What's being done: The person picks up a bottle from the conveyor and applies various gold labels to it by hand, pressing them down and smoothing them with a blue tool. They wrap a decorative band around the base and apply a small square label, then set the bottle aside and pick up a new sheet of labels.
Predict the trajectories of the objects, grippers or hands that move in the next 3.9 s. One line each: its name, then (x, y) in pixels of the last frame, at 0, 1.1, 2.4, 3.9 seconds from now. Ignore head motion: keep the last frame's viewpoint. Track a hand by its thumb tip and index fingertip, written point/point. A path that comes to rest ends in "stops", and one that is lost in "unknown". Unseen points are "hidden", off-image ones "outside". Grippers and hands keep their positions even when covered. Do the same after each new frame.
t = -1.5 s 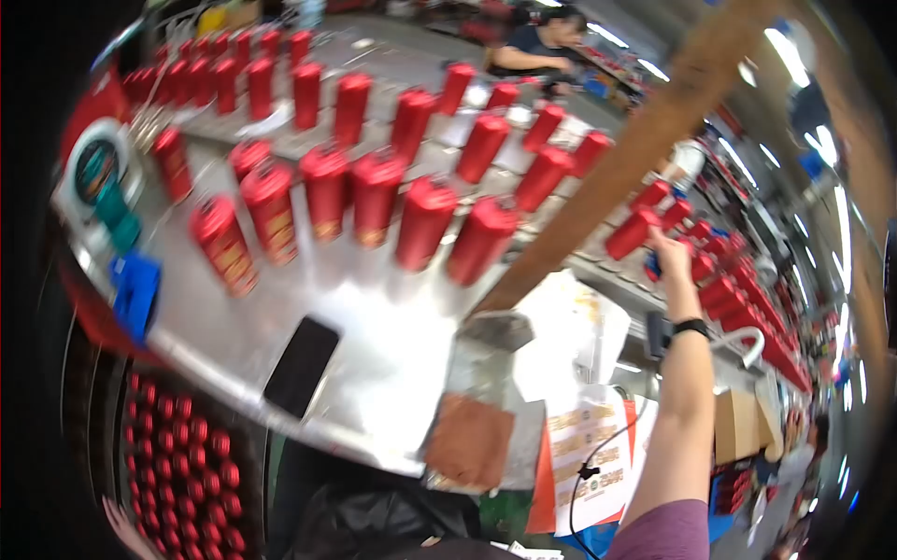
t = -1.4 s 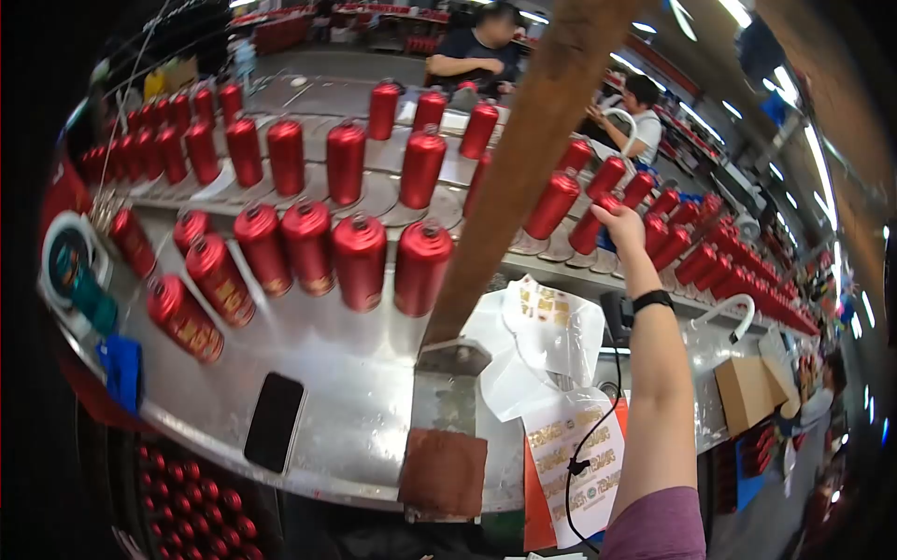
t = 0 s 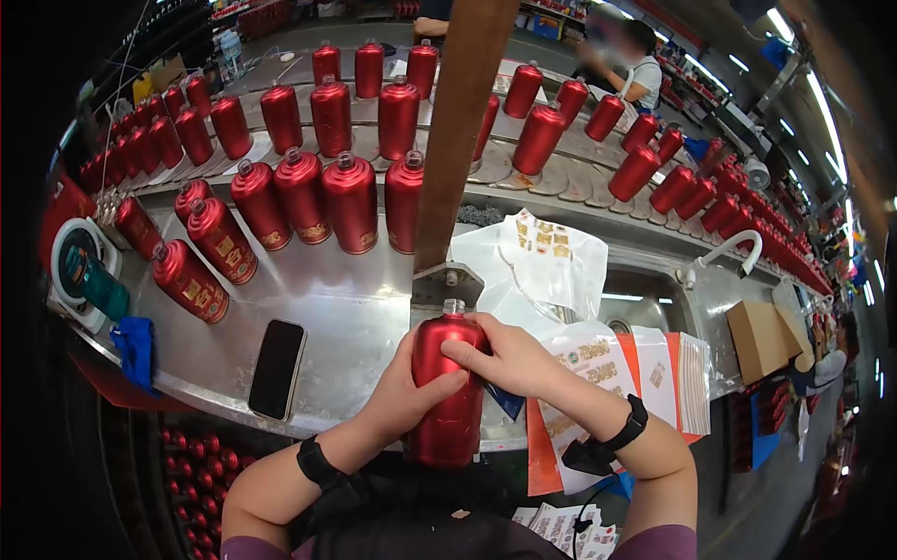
red bottle: (448, 389) (443, 347) (410, 344) (400, 330)
gold character label: (559, 245) (558, 242) (438, 337) (414, 313)
blue squeegee: (507, 400) (583, 256) (485, 365) (506, 368)
left hand: (463, 376)/(443, 326) (434, 423)/(401, 321) (416, 329)/(413, 302) (379, 300)/(378, 295)
right hand: (443, 353)/(463, 326) (561, 236)/(570, 226) (453, 331)/(447, 323) (477, 322)/(461, 306)

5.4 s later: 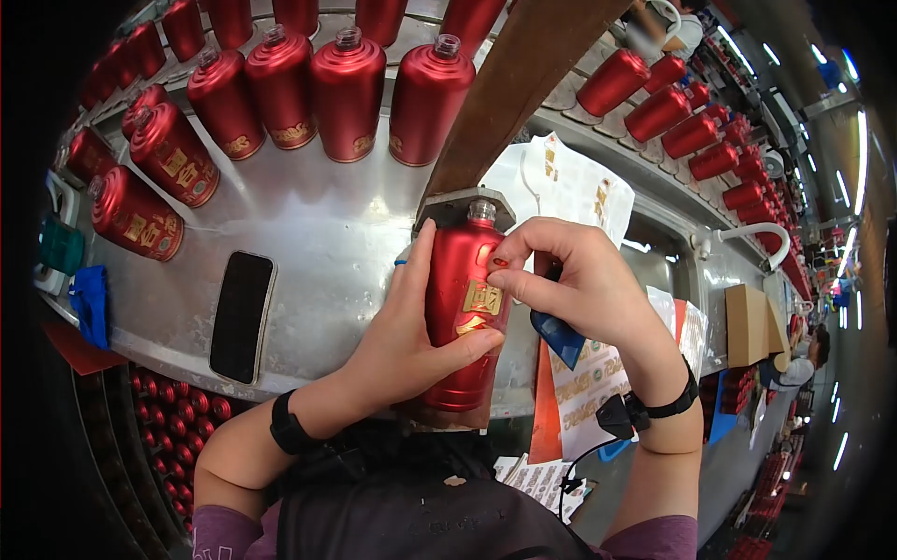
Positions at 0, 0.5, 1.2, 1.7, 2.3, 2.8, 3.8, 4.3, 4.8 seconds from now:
red bottle: (464, 315) (456, 305) (463, 297) (469, 291) (483, 294) (487, 294) (487, 295) (479, 303) (484, 292)
gold character label: (481, 301) (471, 292) (471, 280) (483, 280) (487, 284) (489, 284) (486, 284) (481, 290) (482, 283)
blue squeegee: (558, 333) (545, 324) (545, 311) (560, 327) (530, 374) (532, 373) (530, 373) (527, 380) hidden
right hand: (497, 281)/(507, 272) (488, 270)/(496, 261) (489, 261)/(502, 256) (520, 260)/(534, 214) (486, 319)/(527, 237) stops

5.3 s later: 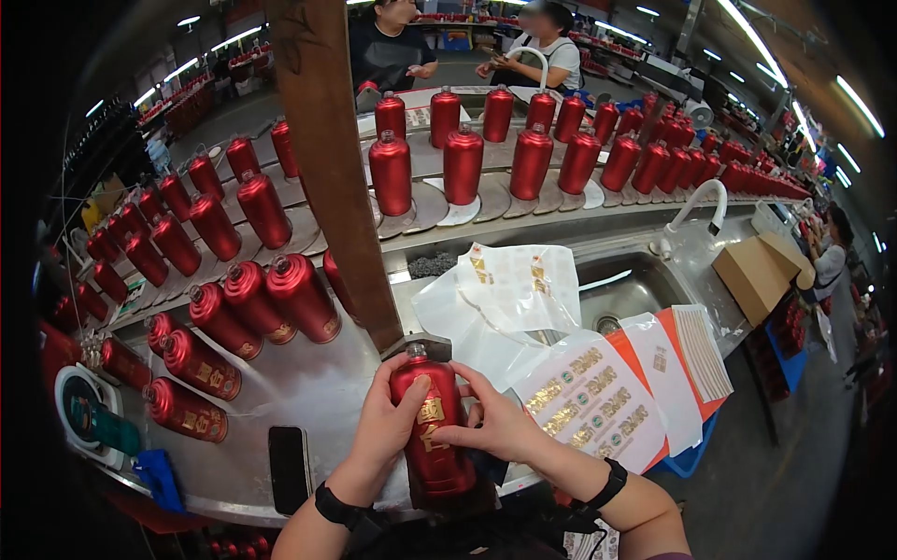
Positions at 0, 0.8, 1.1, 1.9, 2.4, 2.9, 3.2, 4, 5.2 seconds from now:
blue squeegee: hidden (498, 472) (498, 473) (497, 466) (496, 469) (494, 463) (497, 462) (491, 465) (490, 448)
left hand: (422, 378)/(410, 358) (431, 442)/(391, 378) (434, 443)/(392, 379) (428, 434)/(393, 379) (434, 440)/(396, 380) (441, 439)/(396, 377) (441, 441)/(396, 378) (407, 418)/(389, 379) (415, 407)/(386, 372)
right hand: (433, 440)/(456, 364) (450, 440)/(455, 385) (450, 441)/(453, 389) (449, 432)/(450, 390) (444, 444)/(444, 388) (446, 424)/(444, 392) (448, 425)/(446, 394) (441, 431)/(443, 391) (438, 412)/(442, 367)

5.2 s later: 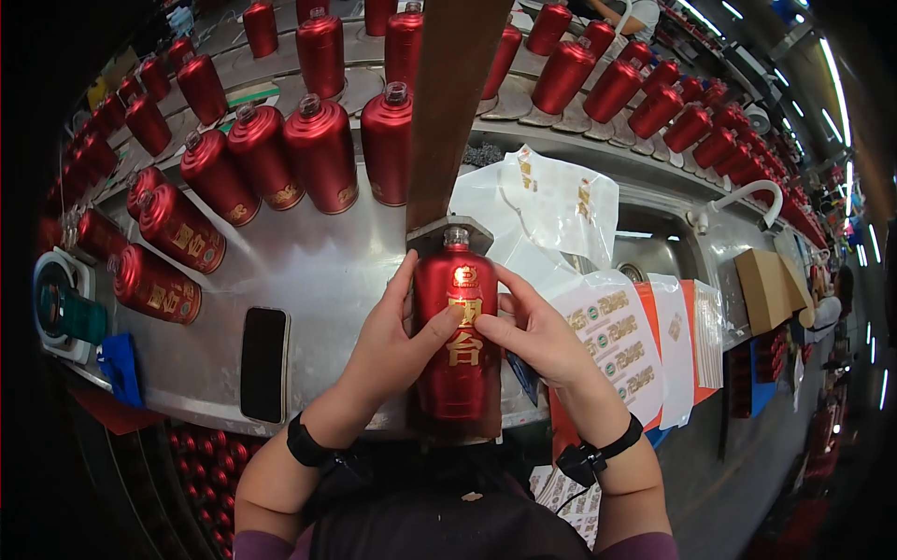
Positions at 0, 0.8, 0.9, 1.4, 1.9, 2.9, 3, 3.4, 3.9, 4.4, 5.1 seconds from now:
blue squeegee: (523, 377) (519, 379) (519, 379) (518, 378) (518, 378) (492, 254) (485, 254) (478, 234) (495, 278) (494, 305) (471, 374)
right hand: (477, 321)/(483, 267) (473, 323)/(483, 266) (473, 322)/(483, 265) (473, 323)/(482, 267) (472, 322)/(482, 265) (481, 255)/(474, 230) (472, 258)/(471, 234) (469, 239)/(479, 212) (490, 300)/(482, 271) (506, 347)/(482, 320) (488, 392)/(454, 373)

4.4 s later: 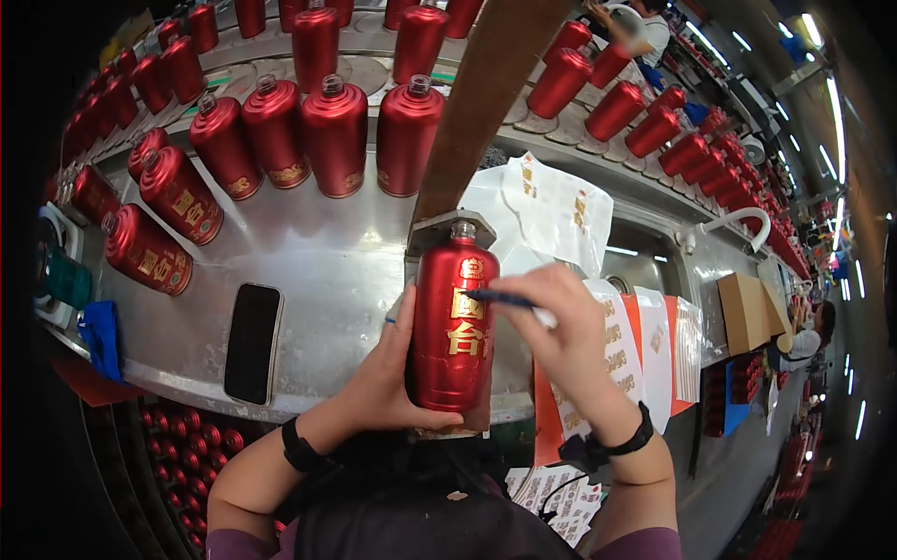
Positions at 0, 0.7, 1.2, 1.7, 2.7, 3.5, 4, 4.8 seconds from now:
red bottle: (455, 325) (448, 323) (450, 323) (450, 321) (449, 320) (434, 316) (428, 315) (425, 312)
gold character label: (468, 307) (462, 304) (459, 305) (457, 310) (460, 303) (453, 298) (445, 300) (445, 300)
blue squeegee: (502, 300) (476, 364) (479, 356) (461, 359) (507, 340) (485, 221) (494, 221) (410, 399)
left hand: (455, 423)/(407, 285) (447, 420)/(401, 282) (448, 421)/(407, 282) (444, 420)/(407, 280) (446, 420)/(405, 283) (438, 416)/(393, 281) (430, 416)/(384, 279) (426, 418)/(381, 279)
right hand: (509, 341)/(490, 312) (489, 383)/(461, 361) (499, 379)/(481, 348) (480, 383)/(460, 353) (501, 345)/(506, 325) (468, 245)/(467, 221) (477, 250)/(469, 221) (434, 396)/(408, 379)

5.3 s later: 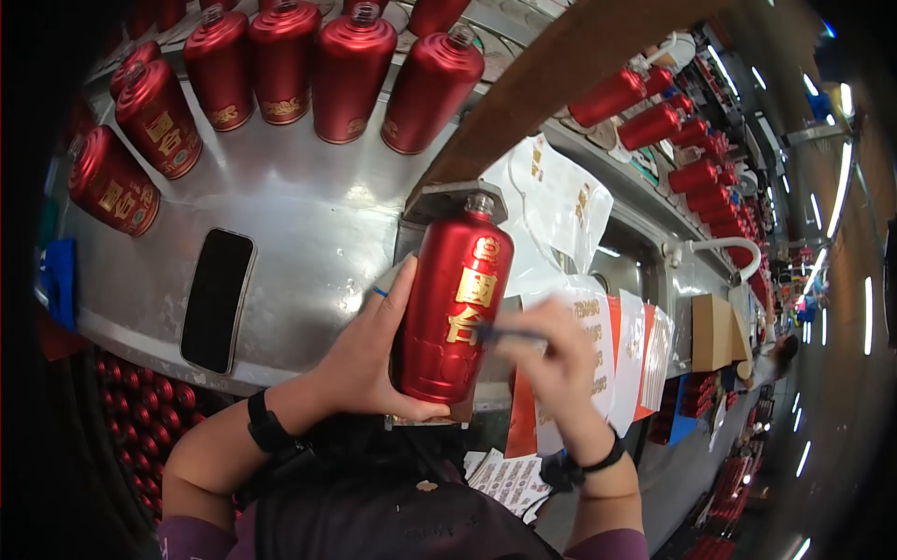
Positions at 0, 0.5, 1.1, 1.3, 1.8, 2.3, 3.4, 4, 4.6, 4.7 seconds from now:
red bottle: (455, 308) (452, 308) (448, 304) (447, 304) (447, 306) (428, 302) (420, 288) (445, 291) (453, 288) (453, 288)
gold character label: (475, 291) (472, 290) (474, 289) (471, 288) (468, 292) (441, 286) (415, 264) (445, 261) (452, 261) (452, 261)
blue squeegee: (507, 335) (506, 369) (456, 358) (452, 358) (546, 217) (530, 214) (487, 348) (625, 321) (609, 308) (607, 306)
gold decorative band label: (563, 316) (563, 316) (563, 316) (563, 316) (563, 316) (563, 316) (563, 316) (563, 316) (560, 294) (561, 293)
left hand: (439, 412)/(410, 259) (438, 412)/(409, 258) (435, 415)/(401, 258) (434, 413)/(400, 256) (431, 415)/(400, 257) (417, 406)/(391, 251) (419, 400)/(387, 246) (434, 403)/(459, 331) (404, 397)/(415, 337) (404, 397)/(414, 338)
right hand: (499, 353)/(495, 328) (503, 377)/(496, 353) (480, 378)/(458, 345) (480, 370)/(460, 340) (524, 236)/(527, 210) (504, 238)/(506, 212) (493, 333)/(501, 311) (628, 288)/(615, 295) (587, 284)/(589, 279) (587, 278)/(591, 276)

